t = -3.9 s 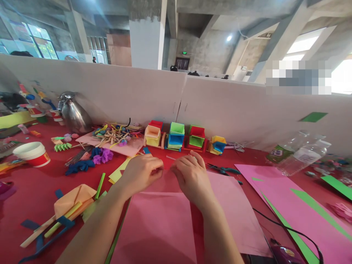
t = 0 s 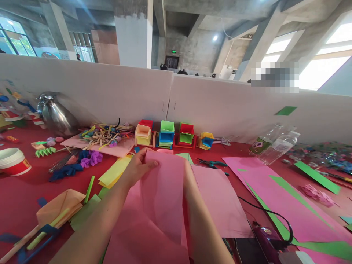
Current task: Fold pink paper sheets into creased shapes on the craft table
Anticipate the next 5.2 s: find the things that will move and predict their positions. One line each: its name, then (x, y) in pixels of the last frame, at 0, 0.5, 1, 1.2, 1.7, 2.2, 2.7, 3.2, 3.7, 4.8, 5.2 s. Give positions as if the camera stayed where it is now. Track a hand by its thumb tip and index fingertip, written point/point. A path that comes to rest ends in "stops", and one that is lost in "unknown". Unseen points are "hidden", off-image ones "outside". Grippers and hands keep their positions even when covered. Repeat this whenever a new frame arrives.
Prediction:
pink paper sheet: (163, 194) (163, 192) (168, 195) (168, 197) (155, 222) (152, 223) (151, 225) (151, 225) (151, 225) (152, 207) (160, 183)
left hand: (158, 161)/(155, 155) (124, 159)/(135, 152) (146, 158)/(151, 151) (142, 154)/(144, 156) (157, 178)/(157, 181) (158, 183)/(156, 187) (158, 184)/(154, 189) (158, 182)/(155, 188) (159, 180)/(156, 185) (144, 163)/(143, 166) (129, 150)/(129, 149)

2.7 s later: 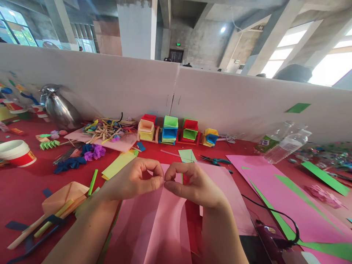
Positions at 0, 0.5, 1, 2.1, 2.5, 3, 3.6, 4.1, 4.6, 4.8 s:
pink paper sheet: (155, 221) (156, 222) (156, 221) (155, 203) (164, 179) (167, 177) (162, 178) stops
left hand: (162, 180)/(158, 186) (163, 179)/(159, 184) (164, 176)/(161, 181) (148, 159)/(146, 161) (133, 145)/(132, 143) (142, 145)/(148, 139) (133, 138)/(135, 141) stops
right hand: (166, 184)/(167, 186) (166, 181)/(168, 185) (167, 178)/(169, 182) (194, 166)/(196, 166) (203, 146)/(203, 149) (205, 142)/(202, 145) stops

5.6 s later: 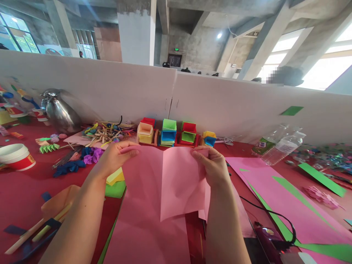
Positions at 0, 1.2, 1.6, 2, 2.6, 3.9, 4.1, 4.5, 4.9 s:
pink paper sheet: (162, 183) (160, 185) (156, 208) (150, 218) (148, 217) (148, 207) (145, 209) (147, 212) (147, 209)
left hand: (140, 151)/(141, 148) (135, 145)/(136, 146) (135, 165)/(134, 169) (146, 197)/(150, 183) (145, 197)/(150, 183) (144, 196)/(148, 183) (143, 198)/(148, 185) stops
right hand: (194, 152)/(196, 151) (196, 149)/(199, 148) (184, 168)/(184, 167) (176, 188)/(174, 181) (178, 189)/(173, 183) (179, 195)/(184, 179) (180, 201)/(178, 189) (182, 205)/(178, 197) (183, 206)/(177, 198)

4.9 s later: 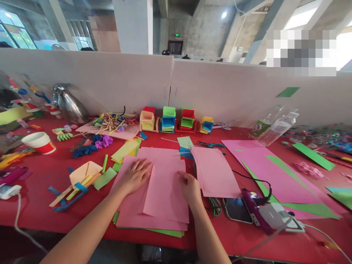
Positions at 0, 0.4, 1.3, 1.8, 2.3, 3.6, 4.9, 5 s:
pink paper sheet: (152, 180) (152, 181) (152, 181) (153, 181) (153, 181) (153, 175) (152, 173) (152, 171)

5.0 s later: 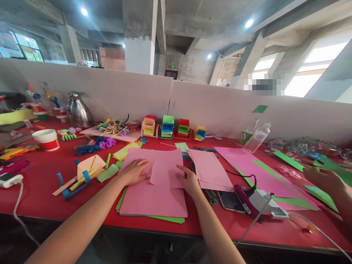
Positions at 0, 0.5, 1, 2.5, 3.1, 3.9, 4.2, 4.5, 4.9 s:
pink paper sheet: (153, 167) (153, 166) (153, 167) hidden (138, 163) (138, 165) (146, 157) (160, 153) (204, 160)
pink paper half sheet: hidden hidden hidden (169, 164) (172, 160) (147, 160) (150, 153) (161, 150) (204, 159)
right hand: (177, 174)/(176, 166) (180, 175)/(176, 170) (180, 175)/(176, 170) (181, 178)/(178, 169) (182, 172)/(180, 164) (156, 173)/(155, 161) (158, 166)/(165, 156) (175, 160)/(173, 155) (216, 168)/(212, 164)

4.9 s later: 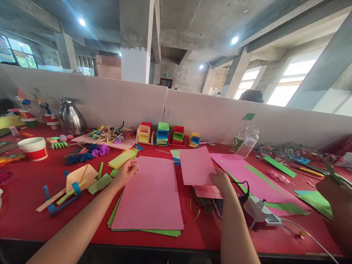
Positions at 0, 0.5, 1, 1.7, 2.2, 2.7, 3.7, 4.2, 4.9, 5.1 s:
pink paper sheet: (198, 167) (202, 174) stops
pink paper half sheet: (198, 166) (202, 172) stops
pink paper sheet: (152, 188) (152, 188) (151, 189) (149, 197) (149, 193) (148, 189) (151, 185) (152, 185) (153, 186) (152, 180)
left hand: (139, 165)/(138, 163) (139, 168)/(139, 167) (139, 169)/(139, 171) (131, 163)/(130, 169) (132, 175)/(121, 181) (133, 167)/(130, 168) (137, 167)/(135, 167) (137, 167)/(136, 167) (138, 171)/(138, 174) (130, 164)/(137, 168)
right hand: (210, 174)/(206, 170) (192, 174)/(196, 164) (144, 235)/(143, 217) (150, 182)/(154, 186) (151, 180)/(154, 180) (151, 179)/(152, 172) (159, 168)/(159, 172) (158, 169)/(160, 173) (158, 169)/(158, 173) (161, 164)/(162, 168)

